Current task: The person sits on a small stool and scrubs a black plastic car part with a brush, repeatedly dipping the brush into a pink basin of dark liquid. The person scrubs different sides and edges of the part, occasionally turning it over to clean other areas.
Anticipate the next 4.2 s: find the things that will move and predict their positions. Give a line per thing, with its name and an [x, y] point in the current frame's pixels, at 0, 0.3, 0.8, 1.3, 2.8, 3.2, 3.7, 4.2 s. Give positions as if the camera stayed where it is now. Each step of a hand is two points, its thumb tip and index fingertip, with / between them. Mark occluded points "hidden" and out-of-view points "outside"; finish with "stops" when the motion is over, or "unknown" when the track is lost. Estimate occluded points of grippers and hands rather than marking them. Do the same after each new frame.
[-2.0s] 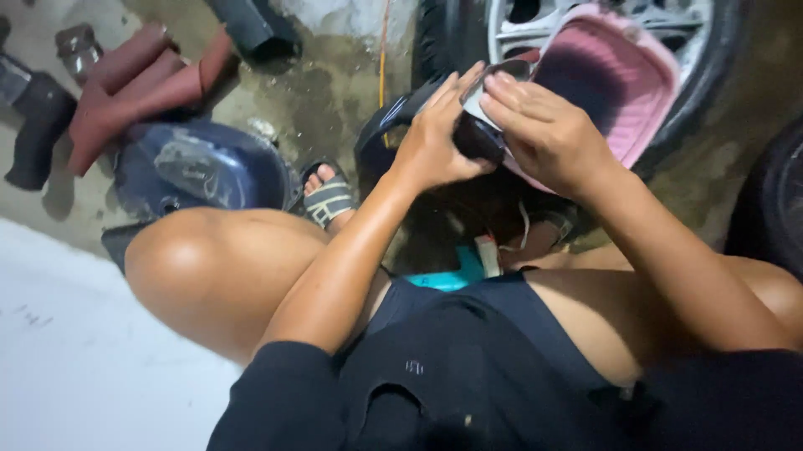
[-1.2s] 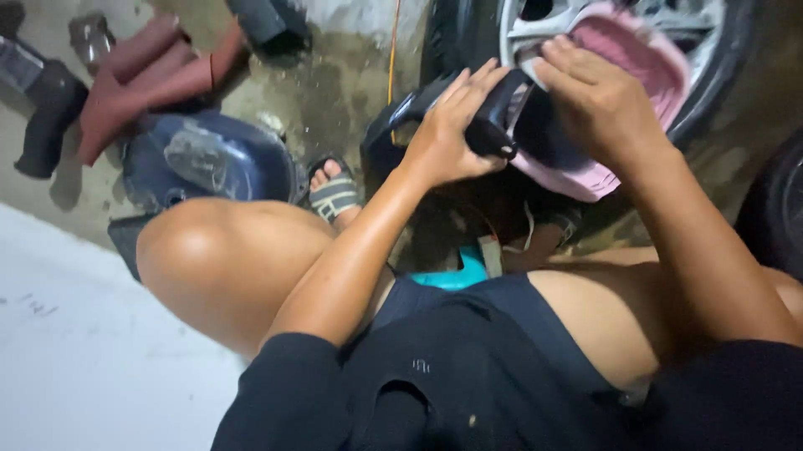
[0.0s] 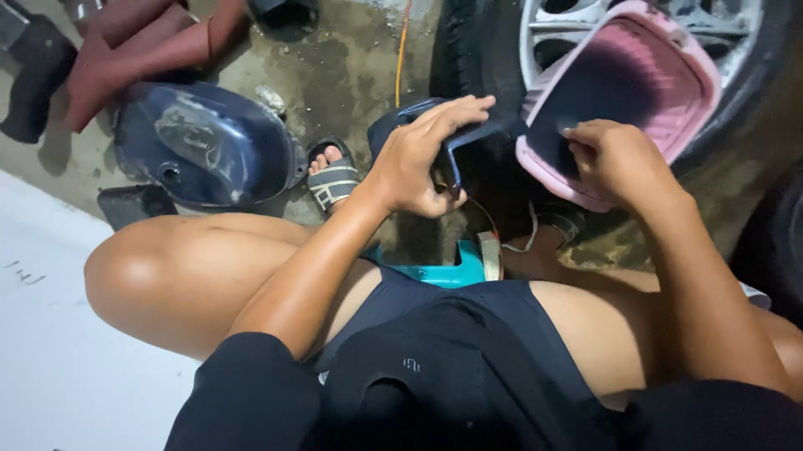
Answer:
curved glossy black plastic part: [462, 135] [434, 147] [415, 154] [396, 140] [453, 122] [467, 147] [473, 104] [472, 130]
folded reddish-brown sandpaper piece: [571, 133] [566, 139] [566, 141] [562, 136] [606, 83] [582, 116] [584, 117] [572, 127]
left hand: [463, 189]/[484, 120] [406, 183]/[426, 144] [389, 155]/[408, 122] [391, 124]/[397, 122] [467, 111]/[473, 93] [486, 152]/[482, 131] [497, 101]/[495, 72] [496, 128]/[511, 85]
right hand: [581, 148]/[565, 134] [573, 154]/[563, 143] [571, 150]/[561, 141] [563, 145]/[561, 136] [612, 117]/[604, 90] [587, 148]/[577, 126] [588, 149]/[579, 128] [584, 144]/[568, 129]

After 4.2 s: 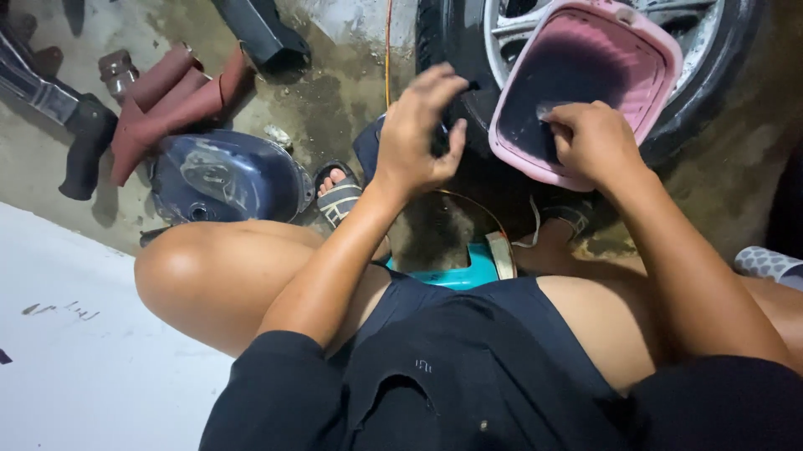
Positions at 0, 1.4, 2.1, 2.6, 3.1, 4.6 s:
curved glossy black plastic part: [437, 128] [461, 128] [514, 121] [521, 121] [509, 126] [526, 106]
folded reddish-brown sandpaper piece: [547, 115] [541, 119] [536, 69] [548, 73] [533, 85] [642, 23]
left hand: [460, 123]/[462, 82] [503, 197]/[472, 94] [550, 170]/[530, 33] [556, 160]/[539, 47] [545, 155]/[538, 26] [549, 152]/[549, 41]
right hand: [562, 129]/[545, 118] [549, 135]/[535, 130] [557, 96]/[516, 101] [531, 130]/[500, 109] [544, 127]/[514, 119] outside

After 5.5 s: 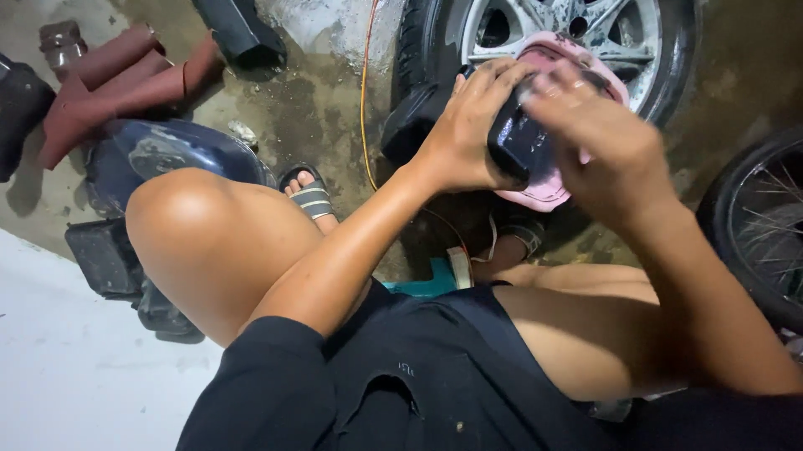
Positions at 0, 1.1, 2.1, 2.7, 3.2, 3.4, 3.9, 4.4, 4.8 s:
curved glossy black plastic part: [512, 135] [503, 145] [509, 141] [512, 134] [509, 138] [513, 134] [502, 114] [505, 98] [505, 134]
folded reddish-brown sandpaper piece: [555, 85] [541, 96] [548, 79] [550, 54] [550, 76] [558, 58] [523, 112] [518, 116] [543, 78]
left hand: [530, 184]/[529, 65] [521, 188]/[525, 70] [526, 184]/[519, 68] [524, 180]/[526, 65] [519, 188]/[523, 62] [528, 184]/[520, 68] [509, 184]/[527, 75] [526, 173]/[533, 65] [527, 180]/[518, 61]
right hand: [564, 122]/[532, 101] [529, 136]/[511, 117] [543, 168]/[515, 110] [551, 113]/[514, 92] [550, 132]/[519, 106] [554, 118]/[528, 90] [532, 165]/[498, 144] [516, 182]/[488, 162] [545, 136]/[516, 104]

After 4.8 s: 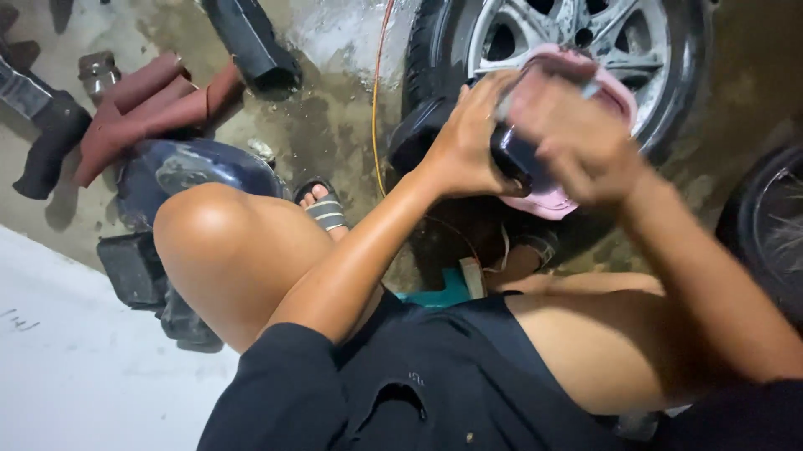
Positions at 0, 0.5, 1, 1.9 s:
curved glossy black plastic part: [509, 145] [512, 108] [514, 103] [519, 104]
folded reddish-brown sandpaper piece: [542, 90] [519, 123] stops
right hand: [546, 146]/[517, 116] [528, 182]/[495, 154] [522, 182]/[489, 165] [531, 172]/[496, 153]

